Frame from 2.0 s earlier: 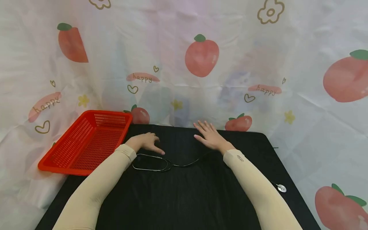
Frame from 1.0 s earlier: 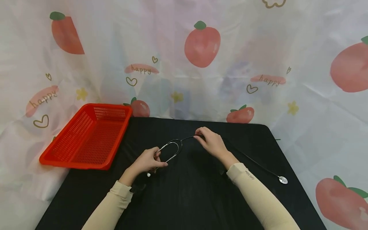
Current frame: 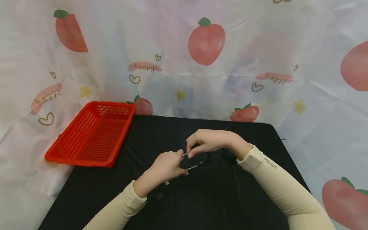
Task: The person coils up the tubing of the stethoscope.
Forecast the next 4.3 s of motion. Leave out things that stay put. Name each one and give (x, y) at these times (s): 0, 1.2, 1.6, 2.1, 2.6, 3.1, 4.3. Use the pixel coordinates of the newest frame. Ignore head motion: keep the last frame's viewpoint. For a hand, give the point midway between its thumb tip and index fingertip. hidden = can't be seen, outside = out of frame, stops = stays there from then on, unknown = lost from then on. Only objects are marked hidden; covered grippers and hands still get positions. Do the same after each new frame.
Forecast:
black stethoscope: (202, 160) (194, 133) (181, 129) (181, 137) (202, 164) (211, 168) (178, 132)
left hand: (191, 167) (193, 157) (183, 149) (180, 153) (193, 175) (198, 182) (180, 147)
right hand: (197, 158) (203, 145) (201, 150) (213, 155) (213, 164) (208, 151) (207, 160)

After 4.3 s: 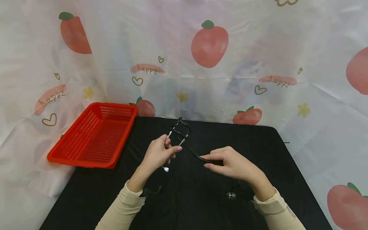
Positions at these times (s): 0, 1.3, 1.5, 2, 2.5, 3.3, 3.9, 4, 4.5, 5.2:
black stethoscope: (180, 134) (204, 149) (193, 138) (193, 145) (220, 174) (201, 146) (201, 146) (200, 146) (201, 152) (198, 153)
left hand: (182, 149) (198, 166) (190, 154) (193, 157) (210, 185) (201, 163) (202, 162) (201, 161) (198, 165) (198, 167)
right hand: (209, 163) (215, 154) (215, 155) (217, 173) (218, 158) (224, 159) (218, 151) (217, 151) (217, 151) (212, 155)

